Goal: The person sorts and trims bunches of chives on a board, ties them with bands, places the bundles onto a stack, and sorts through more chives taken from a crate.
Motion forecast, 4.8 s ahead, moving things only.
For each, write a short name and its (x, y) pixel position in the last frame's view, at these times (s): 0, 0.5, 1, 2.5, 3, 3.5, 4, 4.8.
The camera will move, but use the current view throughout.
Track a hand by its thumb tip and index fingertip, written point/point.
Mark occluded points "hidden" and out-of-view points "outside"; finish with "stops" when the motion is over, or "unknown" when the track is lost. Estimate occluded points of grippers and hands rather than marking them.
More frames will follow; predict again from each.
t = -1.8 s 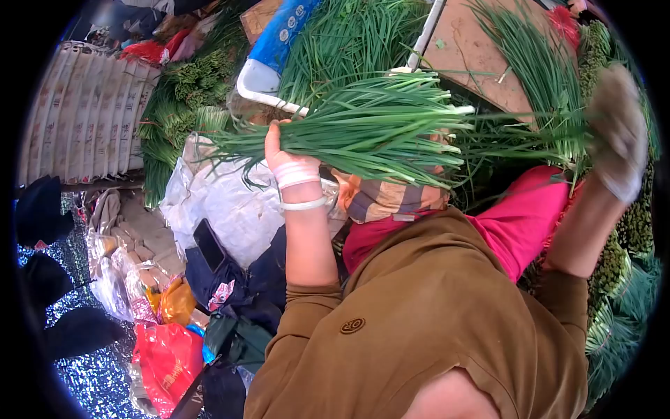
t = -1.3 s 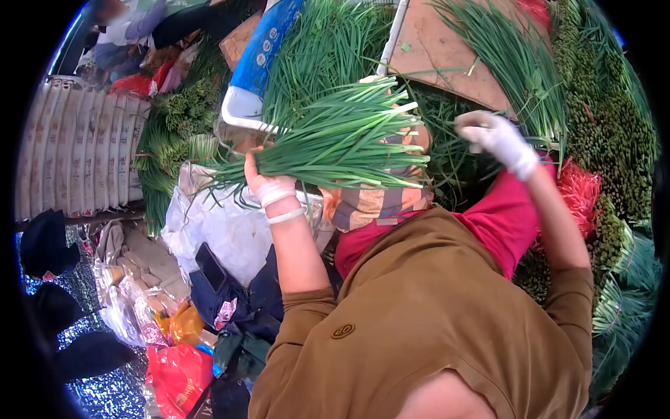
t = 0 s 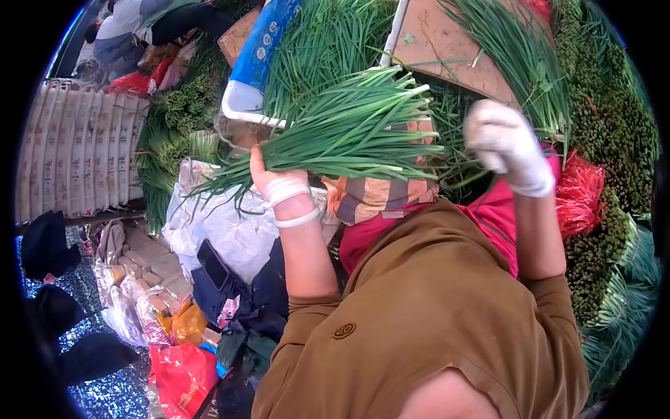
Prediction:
bunch of green chives: (335, 134) (336, 128) (301, 134) (331, 140) (320, 117) (321, 95) (440, 2) (620, 211)
left hand: (250, 151)/(262, 135) (261, 155)/(279, 138) (215, 161)/(221, 150) (255, 107)/(265, 96) (269, 79)/(270, 60) (330, 52)/(333, 23) outside (585, 114)/(588, 106)
right hand: (472, 134)/(471, 136) (417, 180)/(424, 170) (538, 120)/(542, 121) (494, 140)/(470, 140) (519, 105)/(512, 86) (486, 57)/(415, 47) (511, 65)/(499, 5) (651, 214)/(643, 170)

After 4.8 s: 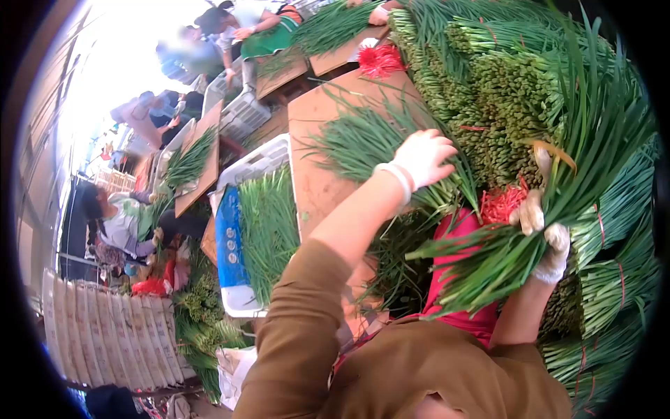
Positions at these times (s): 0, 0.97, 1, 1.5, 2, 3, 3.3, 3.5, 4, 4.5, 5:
bunch of green chives: (550, 215) (446, 129) (434, 130) (383, 148) (379, 141) stops
bunch of green chives: (387, 152) (328, 195) (327, 195) (327, 195) (336, 194) (321, 209) (321, 206) (320, 206) (331, 217) stops
left hand: (451, 168)/(453, 151) (358, 206)/(358, 203) (357, 206)/(357, 203) (360, 203)/(359, 200) (299, 210)/(290, 212) (310, 218)/(286, 224) (311, 218)/(286, 224) (308, 217)/(285, 224) (309, 216)/(288, 221) stops
right hand: (553, 232)/(534, 162) (435, 113)/(424, 122) (422, 111)/(414, 121) (382, 122)/(393, 101) (333, 178)/(350, 174) (315, 194)/(319, 191) (315, 190)/(321, 187) (353, 213)/(357, 206) (288, 159)/(294, 158) (353, 155)/(356, 158) (364, 158)/(369, 156)

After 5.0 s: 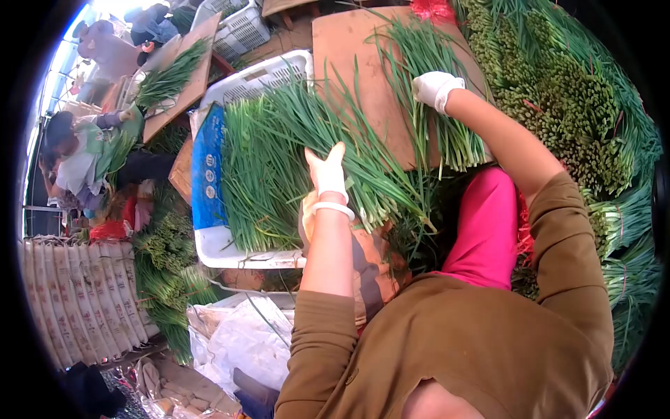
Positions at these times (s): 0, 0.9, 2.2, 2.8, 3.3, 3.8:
bunch of green chives: (343, 149) (340, 145) outside (389, 69) (453, 127) (362, 287)
left hand: (341, 144)/(308, 145) (332, 142)/(302, 151) (413, 47)/outside (410, 63)/(383, 35) (415, 147)/(359, 56) (338, 261)/(385, 239)
right hand: (420, 94)/(422, 94) (375, 132)/(379, 125) (370, 82)/(368, 33) (369, 96)/(361, 87) (428, 83)/(423, 61) (379, 332)/(342, 340)

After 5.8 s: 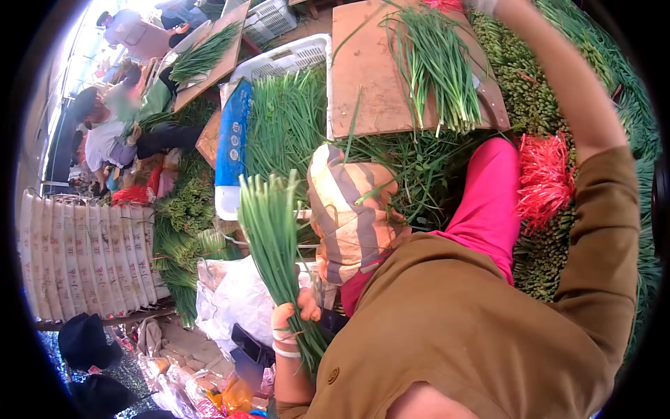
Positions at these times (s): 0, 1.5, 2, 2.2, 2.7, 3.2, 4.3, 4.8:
bunch of green chives: (281, 267) (243, 251) (248, 245) (245, 243) (245, 241) (246, 246) (242, 239) (232, 248)
left hand: (289, 308)/(296, 279) (268, 286)/(273, 285) (276, 285)/(281, 271) (272, 285)/(278, 273) (276, 284)/(282, 266) (273, 282)/(278, 271) (267, 272)/(270, 275) (263, 283)/(268, 276)
right hand: outside (410, 227)/(411, 219) (448, 113)/(447, 112) (446, 201)/(450, 193) (417, 132)/(411, 132) (412, 126)/(419, 123) (424, 155)/(428, 153) (405, 81)/(404, 80)

